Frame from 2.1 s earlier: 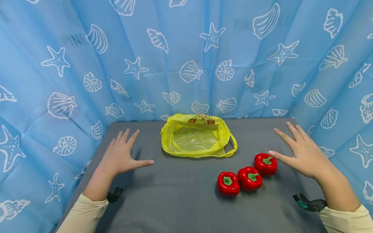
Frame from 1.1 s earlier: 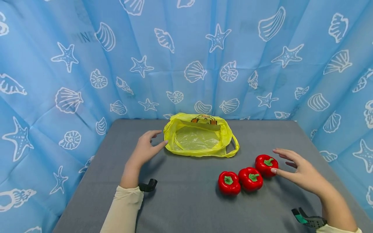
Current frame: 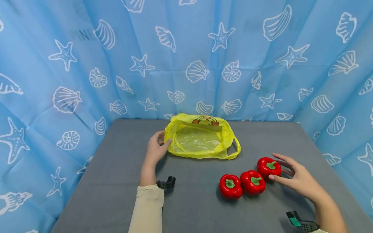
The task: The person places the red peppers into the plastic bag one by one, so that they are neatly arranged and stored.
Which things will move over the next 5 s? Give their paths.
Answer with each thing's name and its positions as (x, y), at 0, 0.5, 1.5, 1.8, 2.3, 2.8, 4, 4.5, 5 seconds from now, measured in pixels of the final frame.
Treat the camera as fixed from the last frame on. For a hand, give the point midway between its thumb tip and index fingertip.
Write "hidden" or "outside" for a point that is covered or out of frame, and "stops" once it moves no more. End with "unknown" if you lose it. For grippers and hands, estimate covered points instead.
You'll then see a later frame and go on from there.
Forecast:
red bell pepper: (269, 168) (269, 167) (271, 166) (272, 164) (268, 159) (260, 153) (241, 147) (228, 146) (215, 142)
right hand: (274, 164) (272, 166) (274, 164) (276, 161) (273, 156) (266, 151) (246, 145) (233, 143) (218, 140)

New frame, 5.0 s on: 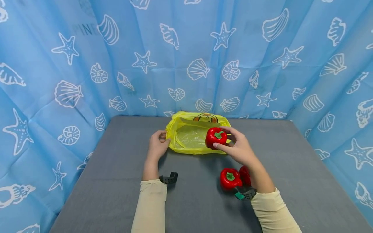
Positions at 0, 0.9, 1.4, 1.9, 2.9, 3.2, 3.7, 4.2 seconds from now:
red bell pepper: (216, 138) (190, 135) (187, 136) (186, 137) stops
right hand: (220, 136) (194, 132) (190, 133) (189, 134) (189, 135) (190, 137) (213, 144) (243, 158)

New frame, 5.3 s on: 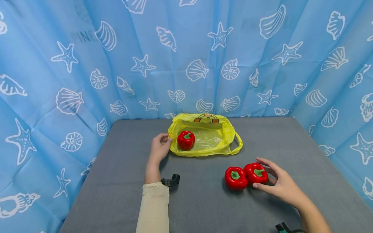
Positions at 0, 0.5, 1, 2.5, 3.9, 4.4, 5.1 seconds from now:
red bell pepper: (256, 174) (256, 174) (256, 174) (230, 141) (211, 138) (206, 140) (204, 141)
right hand: (258, 170) (257, 171) (258, 171) (234, 138) (213, 137) (207, 139) (205, 140)

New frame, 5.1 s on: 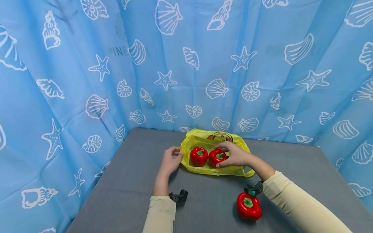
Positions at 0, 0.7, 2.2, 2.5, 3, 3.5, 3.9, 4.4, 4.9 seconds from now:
red bell pepper: (249, 206) (249, 206) (249, 206) (248, 205) (248, 204) (246, 188) (244, 173) (242, 156) (237, 151)
right hand: (219, 157) (235, 160) (251, 201) (250, 201) (250, 200) (248, 185) (247, 170) (245, 153) (240, 148)

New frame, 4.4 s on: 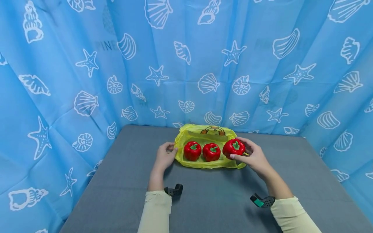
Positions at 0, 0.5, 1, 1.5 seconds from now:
right hand: (237, 146) (232, 141) (229, 146) (230, 146)

